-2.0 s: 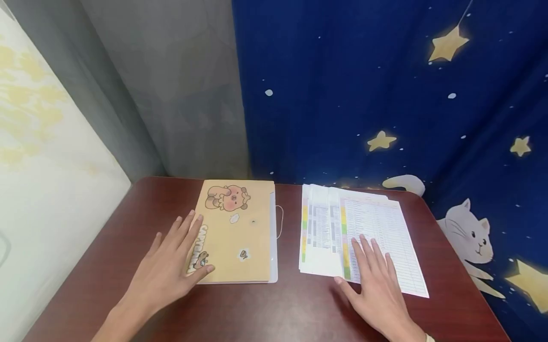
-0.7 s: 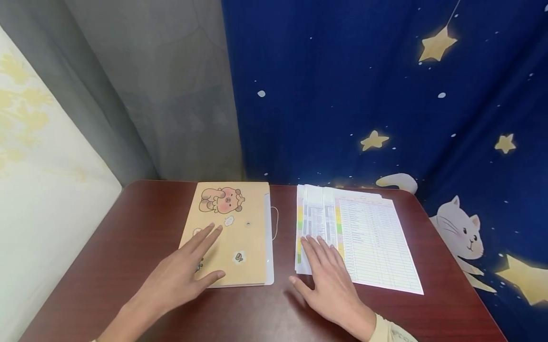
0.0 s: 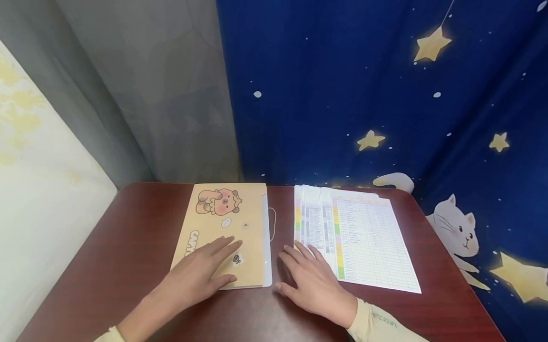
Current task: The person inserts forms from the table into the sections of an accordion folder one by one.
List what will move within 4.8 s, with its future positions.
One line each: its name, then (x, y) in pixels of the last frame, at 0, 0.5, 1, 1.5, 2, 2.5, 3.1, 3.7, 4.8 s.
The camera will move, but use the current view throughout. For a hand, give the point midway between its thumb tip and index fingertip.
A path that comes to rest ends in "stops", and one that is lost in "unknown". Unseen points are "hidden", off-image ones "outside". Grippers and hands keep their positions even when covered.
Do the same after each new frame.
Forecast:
left hand: (232, 261) (239, 266) (248, 271) (248, 273) (250, 279) (250, 276) (245, 269) (237, 256) (204, 245)
right hand: (273, 270) (265, 267) stops

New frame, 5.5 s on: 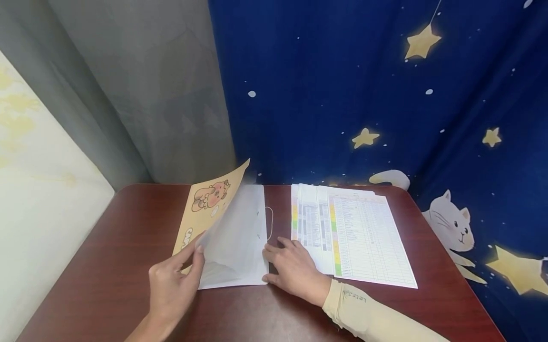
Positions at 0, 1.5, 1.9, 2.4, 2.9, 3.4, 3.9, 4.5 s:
right hand: (258, 267) (326, 249) (376, 254) (396, 266) (396, 268) (401, 272) (400, 275) (405, 274)

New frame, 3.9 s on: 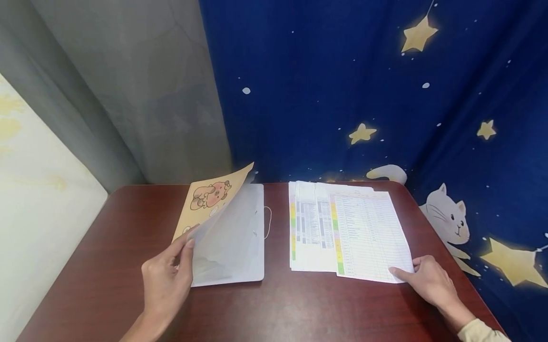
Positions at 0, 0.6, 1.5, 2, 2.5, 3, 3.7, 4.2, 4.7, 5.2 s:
printed form with yellow and green edge strip: (371, 235) (372, 235) (371, 233) (370, 229) (363, 222) (349, 221) (321, 223) (298, 220) (285, 218) (274, 215)
right hand: (399, 271) (404, 269) (406, 267) (403, 265) (397, 261) (384, 258) (359, 257) (335, 251) (321, 245) (306, 241)

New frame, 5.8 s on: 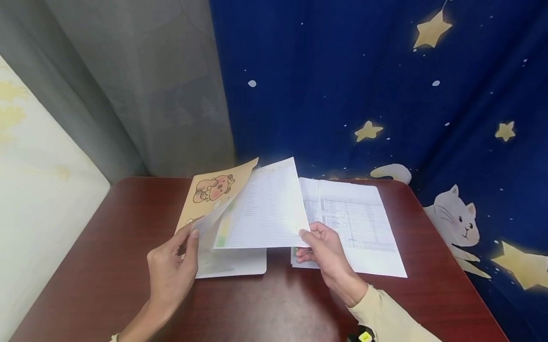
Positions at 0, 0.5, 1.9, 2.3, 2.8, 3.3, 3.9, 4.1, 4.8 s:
printed form with yellow and green edge strip: (263, 209) (253, 211) (240, 219) (237, 221) (232, 222) (230, 223) stops
right hand: (294, 235) (279, 236) (251, 237) (246, 237) (236, 239) (230, 244) (231, 247) (228, 247) (245, 233)

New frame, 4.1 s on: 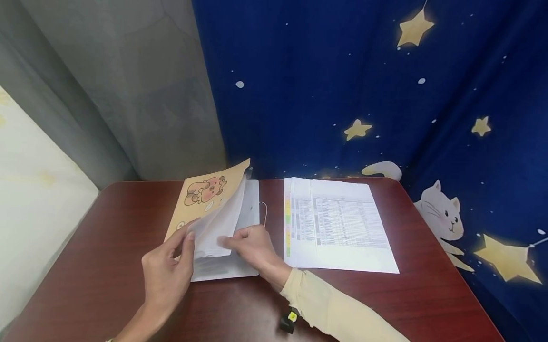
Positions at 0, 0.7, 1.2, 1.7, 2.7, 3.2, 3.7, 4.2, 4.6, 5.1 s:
left hand: (187, 230) (186, 228) (184, 229) (179, 230) stops
right hand: (220, 248) (237, 233) (267, 232) (299, 239) (379, 247) (383, 261) (382, 264) (382, 264) (384, 260) (389, 254)

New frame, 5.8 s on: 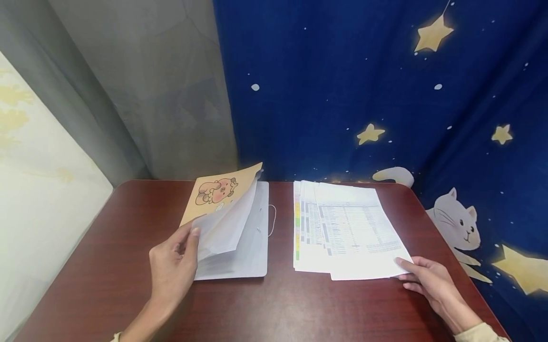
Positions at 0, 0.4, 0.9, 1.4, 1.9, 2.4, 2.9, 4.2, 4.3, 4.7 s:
white printed form with gray table: (358, 231) (358, 230) (359, 224) (359, 217) (343, 216) (325, 214) (303, 213) (274, 205) (271, 205) (262, 208)
right hand: (395, 264) (395, 263) (397, 261) (396, 257) (383, 252) (366, 246) (342, 245) (306, 233) (303, 234) (298, 238)

